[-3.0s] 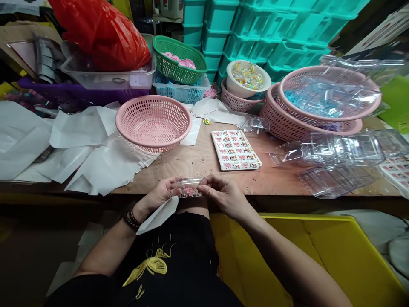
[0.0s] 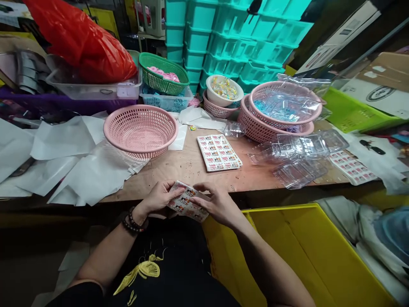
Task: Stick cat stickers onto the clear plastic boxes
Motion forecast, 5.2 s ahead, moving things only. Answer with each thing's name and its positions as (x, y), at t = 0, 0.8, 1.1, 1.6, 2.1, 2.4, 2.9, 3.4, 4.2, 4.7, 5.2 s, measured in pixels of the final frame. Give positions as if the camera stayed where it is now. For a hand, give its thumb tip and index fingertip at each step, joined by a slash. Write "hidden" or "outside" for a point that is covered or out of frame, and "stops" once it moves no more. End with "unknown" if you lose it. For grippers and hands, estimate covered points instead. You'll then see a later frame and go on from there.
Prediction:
clear plastic box: (235, 130) (235, 130) (234, 126) (197, 155) (186, 166) (186, 167) (185, 166) (185, 167) (185, 167) (185, 167) (189, 164)
cat sticker sheet with white backing: (189, 202) (202, 189) (177, 208) (159, 214) (152, 220) (150, 220) (149, 220) (149, 220) (150, 220) stops
cat sticker: hidden (213, 147) (211, 144) (207, 140) (194, 165) (187, 170) (184, 170) (184, 171) (186, 171) stops
left hand: (186, 190)/(187, 189) (185, 189)/(182, 189) (168, 182)/(163, 190) (183, 154)/(198, 168) (180, 164)/(186, 172) (179, 165)/(186, 179) (175, 164)/(185, 176) (178, 165)/(185, 175) (177, 166)/(184, 176) (180, 167)/(185, 173) (179, 168)/(186, 179)
right hand: (192, 197)/(194, 191) (218, 143)/(217, 144) (241, 127)/(241, 117) (206, 150)/(205, 140) (204, 166)/(207, 169) (192, 168)/(198, 172) (189, 167)/(195, 170) (187, 170)/(196, 171) (189, 170)/(198, 170) (185, 169)/(196, 171) (194, 166)/(190, 161)

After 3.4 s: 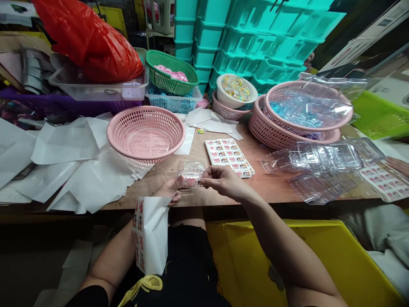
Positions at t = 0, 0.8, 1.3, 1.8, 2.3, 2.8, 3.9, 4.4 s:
cat sticker sheet with white backing: (151, 234) (151, 234) (151, 234) (154, 236) (156, 218) (170, 210) (198, 215) (204, 204)
cat sticker: hidden hidden hidden hidden hidden hidden (220, 159) (191, 160)
left hand: (184, 174)/(191, 183) (183, 174)/(190, 184) (186, 175)/(190, 181) (185, 177)/(192, 187) (128, 156)/(141, 161) unknown
right hand: (195, 182)/(205, 182) (197, 182)/(206, 182) (192, 180)/(204, 182) (203, 178)/(198, 170) (193, 182)/(195, 165) (191, 214)/(191, 208) (222, 158)/(224, 160) (195, 158)/(200, 159)

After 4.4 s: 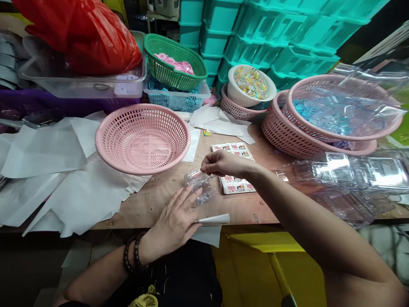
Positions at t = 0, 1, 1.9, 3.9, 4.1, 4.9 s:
clear plastic box: hidden hidden hidden (369, 180) (405, 183) (192, 181)
cat sticker sheet with white backing: (210, 228) (211, 222) (205, 240) (334, 177) (298, 192) (180, 242)
left hand: (198, 221)/(198, 220) (203, 215)/(200, 215) (206, 231)/(194, 227) (363, 162)/(348, 161) unknown

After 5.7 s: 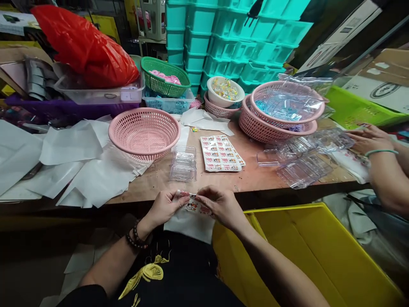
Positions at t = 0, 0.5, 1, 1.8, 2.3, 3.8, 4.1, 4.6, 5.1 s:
cat sticker sheet with white backing: (190, 217) (185, 221) (188, 198) (190, 196) (191, 195) (183, 206) (187, 210) (178, 223) (193, 204)
cat sticker: hidden (184, 200) (187, 170) (183, 168) (184, 168) (185, 170) (185, 170) (185, 170) (188, 172)
cat sticker: hidden hidden hidden hidden hidden hidden hidden (189, 199) (189, 150)
left hand: (192, 198)/(191, 197) (189, 205)/(191, 204) (179, 198)/(181, 197) (181, 198)/(186, 196) (182, 197)/(186, 196) (171, 191)/(169, 196) (181, 202)/(183, 190) (179, 206)/(172, 210) (184, 190)/(184, 192)
right hand: (197, 196)/(197, 198) (201, 202)/(193, 203) (191, 167)/(198, 173) (183, 166)/(194, 171) (184, 167)/(196, 170) (198, 193)/(200, 187) (198, 198)/(201, 204) (208, 202)/(201, 200) (194, 147)/(197, 152)

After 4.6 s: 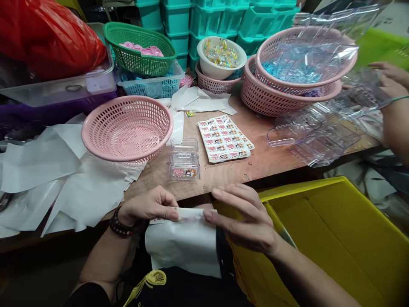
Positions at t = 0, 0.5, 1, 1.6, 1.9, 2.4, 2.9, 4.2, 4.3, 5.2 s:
clear plastic box: (184, 159) (187, 160) (186, 158) (188, 160) (188, 161) (186, 160) (197, 152) (194, 160) stops
cat sticker sheet with white backing: (184, 240) (199, 209) (189, 205) (187, 202) (185, 203) (195, 212) (195, 226) (201, 226) (202, 226) (184, 198)
cat sticker: (194, 216) (186, 146) (185, 146) (183, 149) (185, 147) (181, 144) hidden hidden hidden hidden
cat sticker: hidden hidden hidden hidden hidden hidden hidden (199, 191) (200, 191) (186, 149)
left hand: (182, 220)/(176, 222) (186, 194)/(186, 195) (180, 188)/(180, 189) (184, 186)/(183, 187) (185, 185)/(183, 187) (182, 190)/(180, 194) (183, 194)/(175, 199) (200, 193)/(200, 193) (198, 189)/(195, 198) (179, 183)/(185, 185)
right hand: (219, 216)/(209, 217) (190, 141)/(195, 145) (184, 139)/(190, 146) (183, 141)/(188, 145) (185, 142)/(198, 142) (194, 152)/(192, 150) (194, 163)/(195, 145) (208, 196)/(207, 194) (209, 194)/(206, 195) (190, 146)/(197, 145)

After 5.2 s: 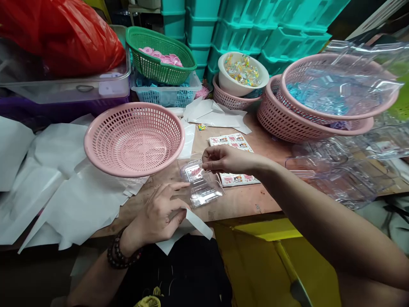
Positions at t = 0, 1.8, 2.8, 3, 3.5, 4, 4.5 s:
clear plastic box: (200, 182) (201, 166) (189, 179) (192, 178) (192, 178) (192, 178) hidden
cat sticker sheet with white backing: (185, 230) (187, 252) (175, 242) (188, 239) (112, 198) (8, 142) (8, 142)
full cat sticker sheet: (234, 158) (234, 158) (234, 158) (234, 158) (234, 158) (238, 160) (211, 212)
left hand: (181, 210)/(188, 213) (187, 224)/(183, 227) (179, 213)/(173, 217) (171, 222)/(180, 220) unknown
right hand: (200, 168)/(208, 168) (203, 185)/(201, 166) (189, 205)/(198, 183) (213, 239)/(208, 220) (241, 186)/(235, 171) (241, 189)/(231, 182) (224, 276)/(210, 259)

